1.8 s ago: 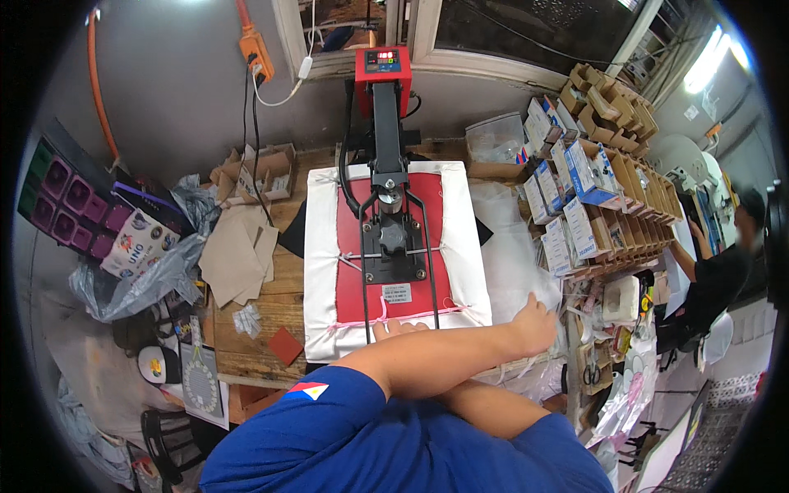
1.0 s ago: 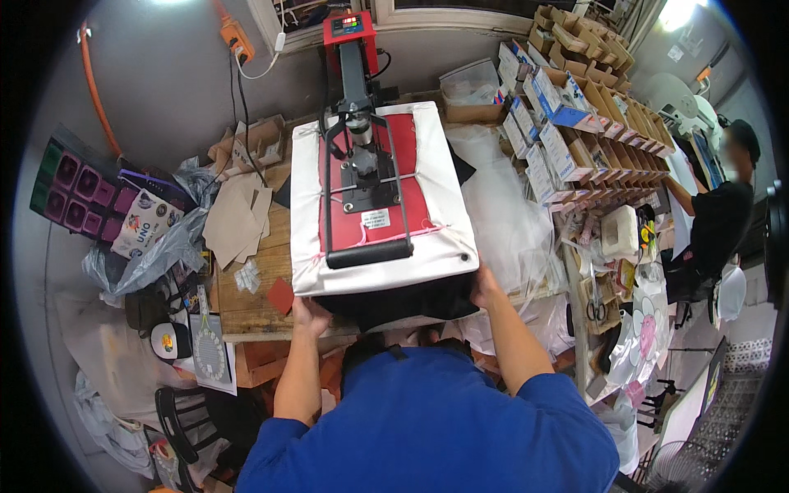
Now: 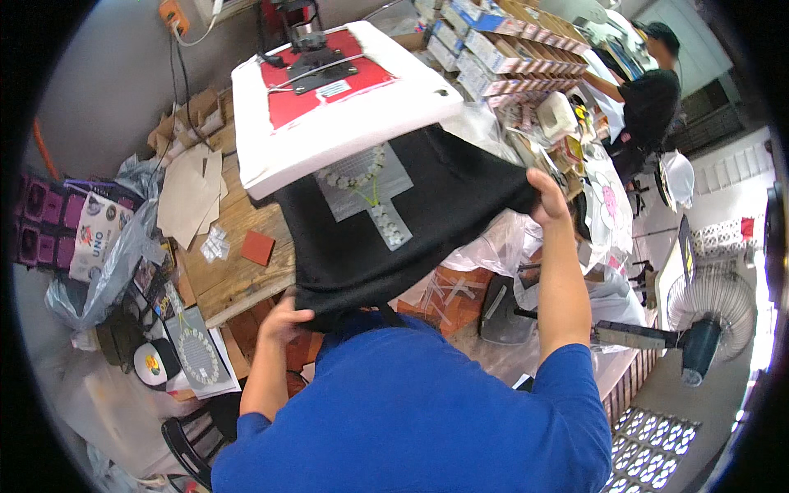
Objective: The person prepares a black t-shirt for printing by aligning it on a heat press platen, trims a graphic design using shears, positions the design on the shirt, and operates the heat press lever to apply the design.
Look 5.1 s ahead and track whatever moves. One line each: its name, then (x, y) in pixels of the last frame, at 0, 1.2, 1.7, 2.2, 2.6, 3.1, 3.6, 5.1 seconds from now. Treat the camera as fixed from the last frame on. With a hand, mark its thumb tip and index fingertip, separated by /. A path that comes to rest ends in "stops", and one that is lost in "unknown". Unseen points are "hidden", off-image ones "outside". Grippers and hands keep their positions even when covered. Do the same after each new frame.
black t-shirt with garland print: (382, 222) outside (510, 459) hidden hidden hidden hidden hidden
plain black t-shirt: hidden hidden hidden hidden hidden hidden (210, 339) (219, 353)
left hand: (309, 313)/(318, 290) (594, 407)/(588, 405) (440, 326)/(441, 318) (288, 348)/(287, 344) (265, 379)/(266, 379) (233, 355)/(212, 356) (198, 380)/(203, 377) (220, 377)/(213, 367)
right hand: (530, 172)/(519, 172) outside (510, 473)/(508, 475) (403, 337)/(409, 319) (311, 370)/(309, 355) (272, 339)/(272, 331) (200, 311)/(197, 297) (203, 337)/(207, 326)

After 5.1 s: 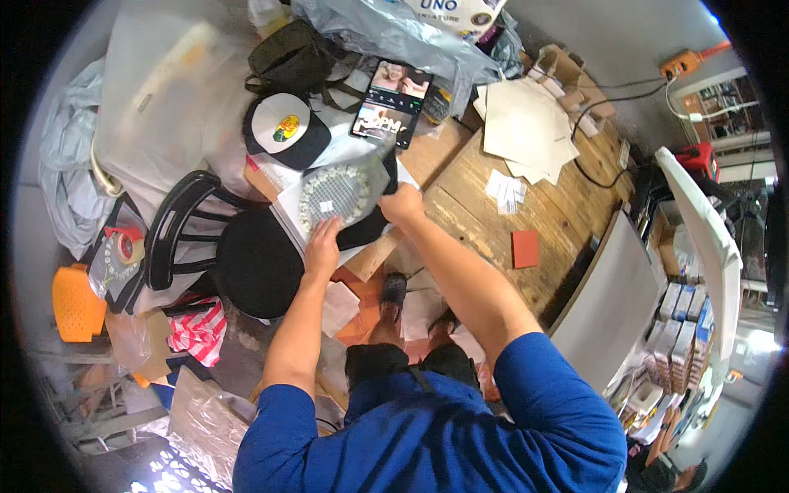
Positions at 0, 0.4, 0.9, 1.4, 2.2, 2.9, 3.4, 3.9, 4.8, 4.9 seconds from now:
plain black t-shirt: (367, 224) (480, 301) (490, 377) (482, 418) (522, 394) (587, 395) (583, 315) (583, 318) (572, 332) (572, 332)
brown paper shirt insert: hidden hidden (470, 320) (512, 397) hidden hidden hidden hidden hidden hidden
left hand: (330, 232)/(338, 217) (358, 247)/(355, 224) (484, 387)/(482, 372) (495, 430)/(508, 415) (473, 330)/(490, 330) (529, 297)/(526, 298) (526, 268)/(504, 273) (528, 260)/(526, 257) (492, 243)/(473, 234) (504, 228)/(482, 211)
right hand: (380, 199)/(392, 194) (502, 360)/(491, 306) (479, 429)/(489, 409) (498, 419)/(503, 410) (545, 433)/(551, 430) (619, 421)/(618, 418) (604, 366)/(594, 367) (606, 372)/(599, 367) (605, 380)/(608, 380) (619, 339)/(626, 333)

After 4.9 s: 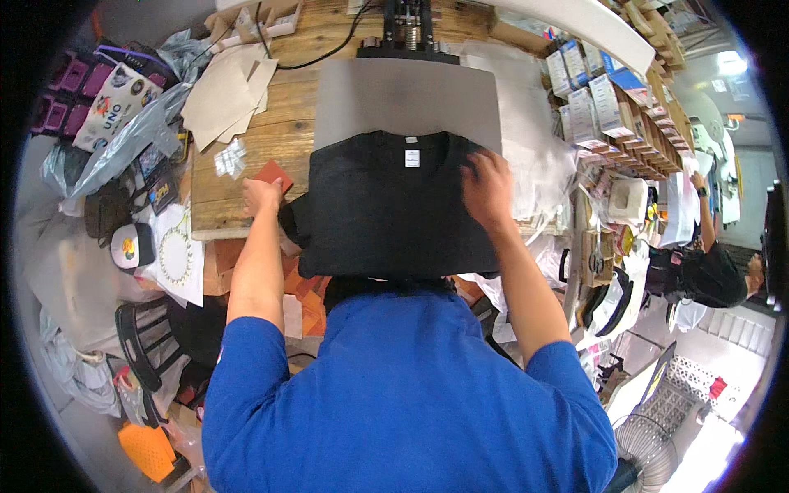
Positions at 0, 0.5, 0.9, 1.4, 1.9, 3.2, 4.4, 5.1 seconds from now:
plain black t-shirt: (397, 207) (406, 214) (404, 218) (406, 218) (408, 210) (373, 204) (403, 207) (403, 207)
small red square pad: (274, 179) (413, 100) (417, 132) hidden hidden hidden hidden hidden
clear neck label transfer: hidden hidden hidden hidden hidden hidden (400, 211) (409, 165)
left hand: (270, 178)/(246, 184) (394, 102)/(402, 91) (392, 142)/(393, 134) (392, 141)/(387, 136) (391, 131)/(389, 125) (241, 167)/(238, 168) (388, 197)/(386, 193) (398, 190)/(393, 179)
right hand: (469, 171)/(474, 157) (425, 149)/(427, 141) (417, 149)/(416, 138) (422, 150)/(422, 141) (424, 139)/(425, 130) (405, 167)/(411, 141) (417, 202)/(419, 204) (436, 193)/(436, 175)

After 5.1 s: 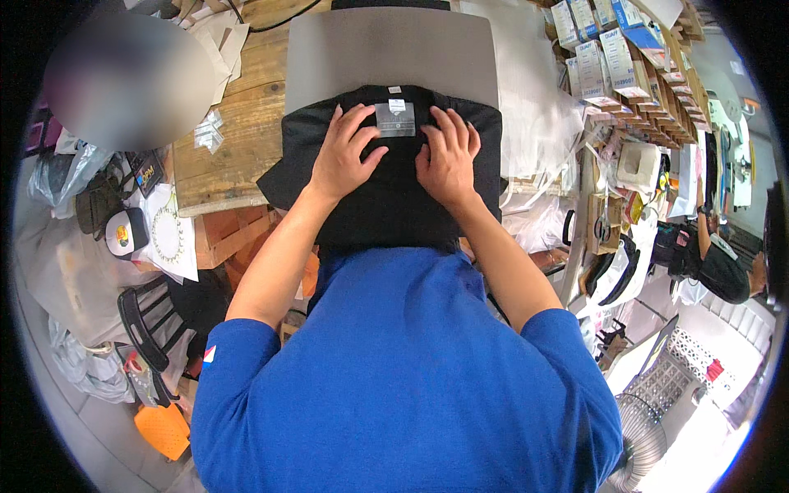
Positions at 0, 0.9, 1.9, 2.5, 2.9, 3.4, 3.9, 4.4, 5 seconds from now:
heat press with red and white lid: (392, 37) (392, 37) (392, 37) (392, 37) (385, 7) outside outside (330, 14) (337, 13)
plain black t-shirt: (392, 173) (392, 173) (392, 173) (396, 124) (395, 118) (412, 133) (331, 139) (388, 175) (388, 175)
clear neck label transfer: (396, 120) (394, 118) (396, 111) (395, 67) (395, 67) hidden hidden hidden hidden
left hand: (382, 148)/(376, 135) (378, 145)/(383, 126) (378, 135)/(383, 119) (357, 73)/(351, 57) (291, 187)/(284, 157) (313, 148)/(303, 124) (316, 151)/(314, 142) (238, 129)/(227, 129) (233, 126)/(214, 123)
right hand: (426, 149)/(424, 130) (421, 151)/(410, 128) (424, 141)/(411, 120) (487, 62)/(484, 51) unknown

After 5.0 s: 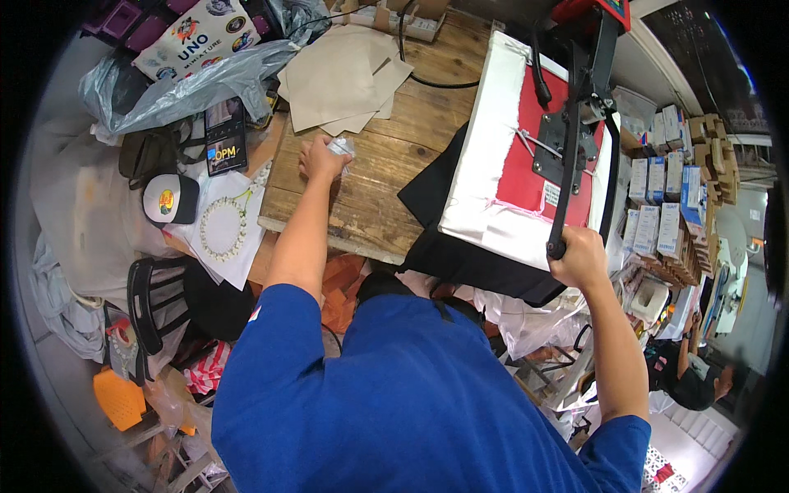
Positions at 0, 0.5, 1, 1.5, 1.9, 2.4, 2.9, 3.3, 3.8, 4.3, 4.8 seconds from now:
heat press with red and white lid: (549, 154) (551, 158) (612, 190) (585, 176) (579, 166) (580, 170) (583, 169) (582, 164) (585, 168) (579, 160) (563, 163)
bunch of small label transfers: (339, 149) (336, 148) (614, 215) (702, 268) (713, 244) hidden hidden hidden hidden hidden hidden
left hand: (348, 158)/(328, 143) (352, 147)/(328, 129) (591, 215)/(623, 167) (546, 256)/(537, 237) (539, 257)/(538, 246) (543, 256)/(542, 241) (544, 256)/(544, 241) (542, 258)/(543, 246) (548, 266)/(546, 244) (600, 265)/(594, 211) (636, 270)/(639, 261)
right hand: (556, 252)/(559, 245) (544, 249)/(560, 234) (591, 210)/(581, 197) (700, 270)/(695, 268) (715, 246)/(714, 254) (693, 230)/(693, 231) (692, 228)/(690, 229) (698, 224)/(693, 227) (700, 229)/(699, 232) (531, 266)/(540, 247) (519, 243)/(517, 225)

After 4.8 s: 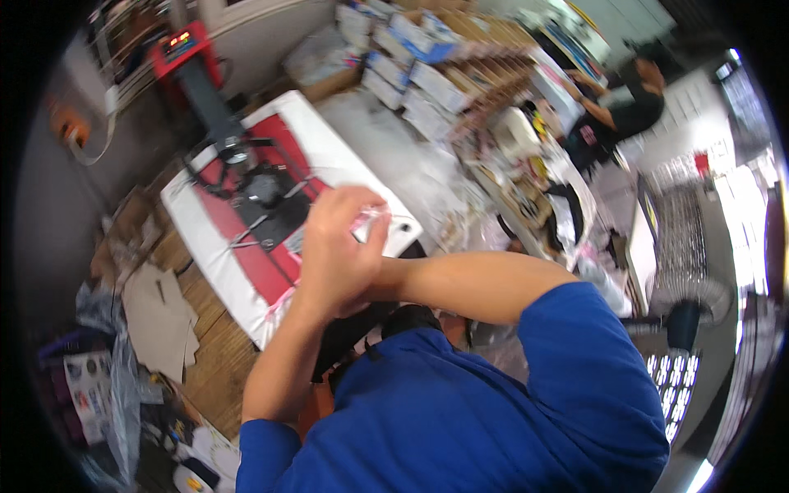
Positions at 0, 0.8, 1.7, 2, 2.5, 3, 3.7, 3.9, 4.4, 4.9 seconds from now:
heat press with red and white lid: (277, 210) (302, 192) (294, 189) (295, 188) (285, 173) (306, 275) stops
plain black t-shirt: (357, 327) (357, 327) (357, 327) (357, 327) (357, 327) (357, 327) (357, 327) (367, 317) (355, 311) (386, 352)
small red square pad: hidden hidden hidden hidden hidden hidden hidden (334, 281) (262, 384) (262, 384)
clear neck label transfer: hidden hidden hidden hidden hidden hidden (351, 308) (351, 308) (351, 308) (400, 329)
left hand: (390, 216)/(383, 206) (445, 203)/(438, 186) (445, 207)/(439, 187) (442, 207)/(438, 187) (473, 202)/(468, 185) (196, 327)/(201, 319) (290, 285)/(277, 277) (307, 278)/(296, 269) (221, 357)/(217, 345) (241, 431)/(237, 426)
right hand: (323, 299)/(307, 291) (289, 301)/(274, 282) (286, 305)/(269, 278) (283, 301)/(269, 279) (311, 306)/(306, 294) (456, 200)/(456, 195) (418, 299)/(412, 274) (418, 288)/(413, 267) (384, 217)/(386, 211) (513, 203)/(500, 193)

